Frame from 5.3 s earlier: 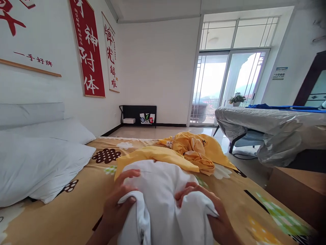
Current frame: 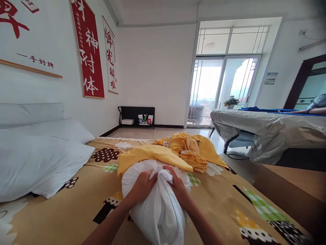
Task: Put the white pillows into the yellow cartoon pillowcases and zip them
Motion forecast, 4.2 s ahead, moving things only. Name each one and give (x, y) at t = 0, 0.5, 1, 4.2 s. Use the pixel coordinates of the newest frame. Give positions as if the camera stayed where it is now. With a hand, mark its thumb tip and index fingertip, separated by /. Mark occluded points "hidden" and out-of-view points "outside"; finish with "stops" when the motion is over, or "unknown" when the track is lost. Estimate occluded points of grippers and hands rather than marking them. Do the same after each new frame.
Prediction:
white pillow: (155, 197) (158, 201) (155, 205) (181, 208)
left hand: (161, 172)/(159, 179) (141, 176)/(140, 176) (136, 162)/(138, 159) (154, 183)/(154, 186)
right hand: (164, 180)/(159, 169) (175, 209)/(180, 213) (174, 213)/(176, 215) unknown

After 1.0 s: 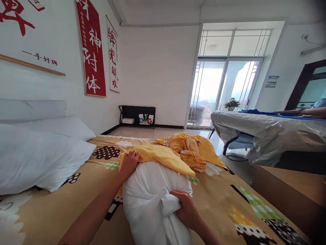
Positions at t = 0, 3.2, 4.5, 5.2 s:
white pillow: (155, 201) (180, 204) (192, 188) (191, 174)
left hand: (137, 160)/(139, 157) (155, 180)/(154, 183) (153, 172)/(157, 163) (152, 166)/(153, 164)

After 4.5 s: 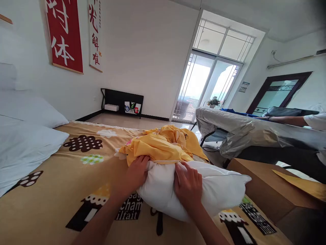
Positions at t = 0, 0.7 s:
white pillow: (191, 187) (190, 172)
yellow cartoon pillowcase: (155, 150) (150, 145)
left hand: (146, 170)/(150, 158) (145, 163)/(146, 160)
right hand: (179, 171)/(176, 165) (151, 184)/(151, 166)

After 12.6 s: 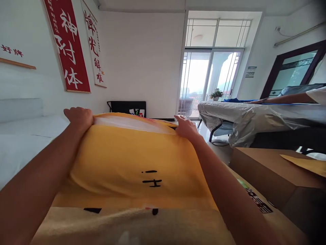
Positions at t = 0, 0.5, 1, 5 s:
white pillow: (131, 124) (134, 160) (125, 147) (129, 163)
yellow cartoon pillowcase: (135, 163) (137, 197) (131, 182) (136, 197)
right hand: (176, 132)/(173, 119) (169, 162)/(168, 159) (175, 153)/(175, 153) (204, 201)/(204, 192)

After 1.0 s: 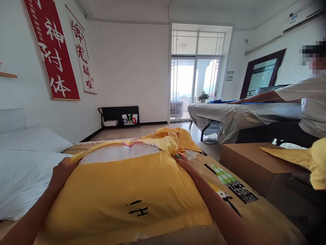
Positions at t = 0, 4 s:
white pillow: (120, 153) (124, 170)
yellow cartoon pillowcase: (127, 189) (133, 204)
left hand: (80, 157)/(74, 160) (60, 202)/(56, 192)
right hand: (170, 155)/(169, 155) (199, 198)/(198, 190)

